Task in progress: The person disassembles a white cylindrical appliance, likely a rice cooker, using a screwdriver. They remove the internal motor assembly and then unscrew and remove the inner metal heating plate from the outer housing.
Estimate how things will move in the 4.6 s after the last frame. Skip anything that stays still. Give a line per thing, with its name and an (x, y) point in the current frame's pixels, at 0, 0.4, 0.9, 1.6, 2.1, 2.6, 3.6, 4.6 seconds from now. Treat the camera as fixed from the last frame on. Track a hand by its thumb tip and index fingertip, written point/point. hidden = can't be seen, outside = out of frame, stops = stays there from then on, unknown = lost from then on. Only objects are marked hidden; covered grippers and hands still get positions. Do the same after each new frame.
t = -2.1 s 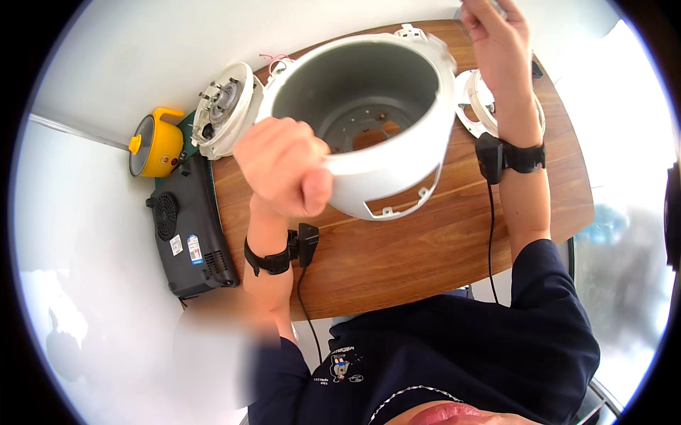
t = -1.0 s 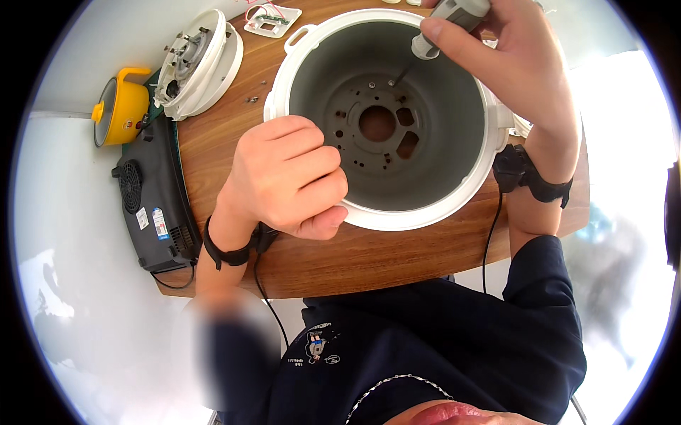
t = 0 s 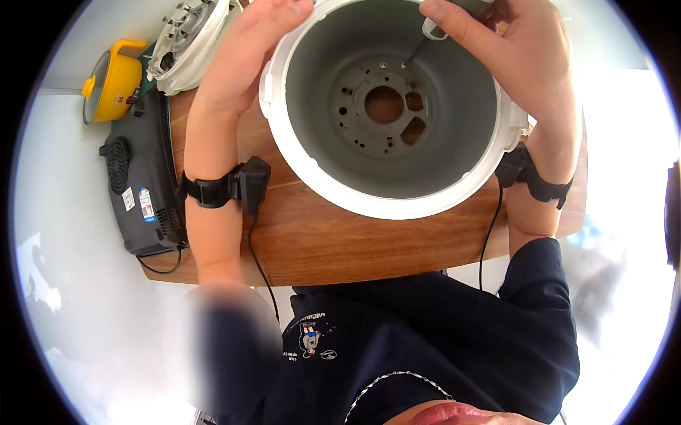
white rice cooker housing: (388, 101) (390, 103) (391, 102) (372, 105) (370, 104) (379, 101) (396, 95) (393, 111)
gray-handled screwdriver: (436, 25) (422, 38) (428, 37) (528, 8) (483, 1) (494, 11) (494, 11) hidden
stars-and-stripes screwdriver: hidden hidden hidden (528, 95) (528, 95) (528, 95) hidden (437, 25)
left hand: outside (311, 10)/outside (313, 9)/outside (296, 26)/(329, 13) (300, 25)/(332, 13) unknown
right hand: (424, 0)/outside outside outside (520, 11)/(534, 13) (478, 8)/(484, 3) (531, 73)/(530, 59) unknown

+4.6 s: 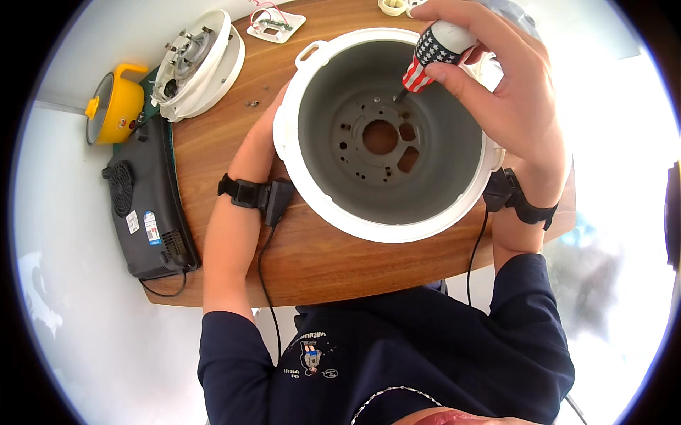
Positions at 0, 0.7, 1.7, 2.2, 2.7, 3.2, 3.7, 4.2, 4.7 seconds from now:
white rice cooker housing: (388, 135) (388, 136) (388, 135) (388, 134) (399, 128) (413, 123) (416, 115) stops
stars-and-stripes screwdriver: (428, 62) (422, 69) (423, 68) (421, 69) (415, 69) (394, 74) (380, 81) (376, 88) (393, 75)
left hand: (292, 63)/(342, 66) (292, 77)/(339, 77) (300, 82)/(340, 83) (308, 82)/(344, 84) (336, 64)/(358, 66) (339, 63)/(361, 68) (334, 58)/(360, 67) (336, 57)/(360, 69) (342, 57)/(363, 66)
right hand: (441, 68)/(433, 12) (439, 66)/(424, 9) (432, 65)/(420, 6) (439, 64)/(424, 11) (423, 74)/(444, 29) (441, 68)/(440, 42) (436, 90)/(423, 57) (429, 101)/(405, 65) (437, 75)/(395, 43)

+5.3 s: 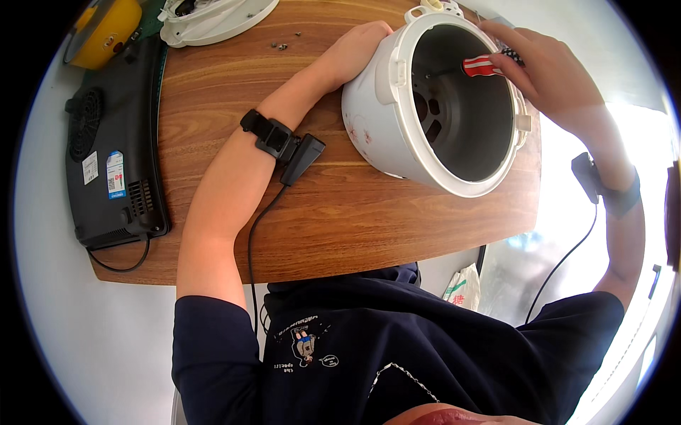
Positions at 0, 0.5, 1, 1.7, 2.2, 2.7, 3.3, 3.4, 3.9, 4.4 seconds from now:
left hand: (388, 33)/(398, 47) (390, 32)/(402, 48) (394, 35)/(404, 51) (399, 26)/(405, 44) stops
right hand: (503, 69)/(482, 34) (505, 73)/(481, 39) (504, 55)/(484, 31) (509, 75)/(485, 34) (503, 81)/(476, 36) (501, 82)/(474, 38) (513, 78)/(489, 41) (514, 76)/(492, 40) (511, 80)/(503, 53) (503, 80)/(494, 53)

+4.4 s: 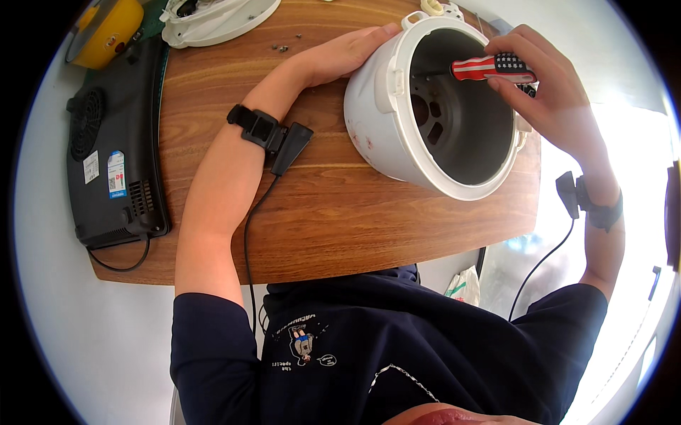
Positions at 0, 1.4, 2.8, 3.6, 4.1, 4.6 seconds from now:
stars-and-stripes screwdriver: (479, 68) (485, 58) (472, 46) (472, 71) (471, 69) (469, 66)
small silver screw: hidden (446, 77) (429, 77) (423, 79) stops
left hand: (397, 27)/(405, 48) (381, 46)/(387, 38) (390, 30)/(395, 45) (391, 25)/(400, 42) stops
right hand: (501, 80)/(491, 53) (495, 43)/(493, 25) (499, 44)/(495, 12) (497, 78)/(480, 39) (490, 75)/(467, 15) (491, 74)/(472, 23)

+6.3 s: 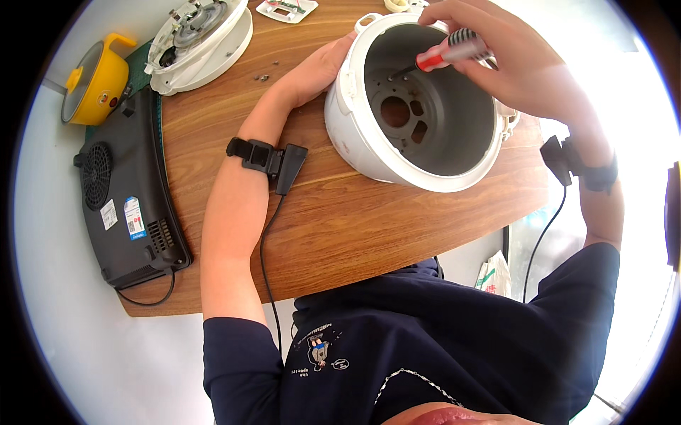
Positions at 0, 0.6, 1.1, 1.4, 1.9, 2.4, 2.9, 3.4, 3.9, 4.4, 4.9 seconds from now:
stars-and-stripes screwdriver: (437, 56) (437, 47) (443, 54) (446, 48) (485, 43) (505, 37) (531, 10) (521, 12) (522, 7) (567, 6) (559, 2)
small silver screw: (390, 78) (390, 78) (393, 77) (393, 77) (404, 57) (405, 34) outside outside outside (291, 2) hidden
left hand: (357, 33)/(373, 47) (358, 32)/(372, 46) (361, 33)/(373, 45) (356, 34)/(370, 45) (365, 45)/(373, 46) (350, 47)/(358, 44) outside outside outside (286, 7)/(278, 8) (277, 60)/(274, 60)
right hand: (434, 52)/(431, 17) (463, 44)/outside (464, 51)/(433, 6) (471, 54)/(434, 14) (513, 51)/(497, 2) (526, 59)/(535, 7) (558, 42)/(570, 8) (555, 42)/(565, 4) (560, 38)/(565, 7) (575, 36)/(561, 17) (572, 32)/(557, 15)

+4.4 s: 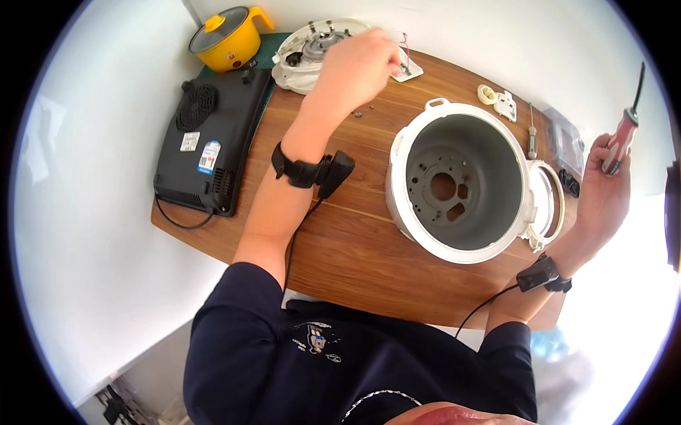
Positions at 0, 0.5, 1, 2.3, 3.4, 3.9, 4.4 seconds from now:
stars-and-stripes screwdriver: (626, 130) (618, 123) (610, 118) (621, 131) (555, 144) (520, 145) (509, 145)
small silver screw: (401, 66) hidden hidden hidden (388, 106) hidden hidden
left hand: (397, 68)/(390, 66) (378, 104)/(375, 103) (378, 104)/(376, 102) (376, 107)/(375, 101) (406, 89)/(411, 76) (434, 203)/(471, 134) (416, 194)/(473, 145)
right hand: (624, 162)/(618, 141) (620, 157)/(613, 138) (618, 157)/(615, 141) (631, 171)/(623, 142) (554, 143)/(590, 114) (514, 150)/(525, 116) (505, 149)/(511, 115)

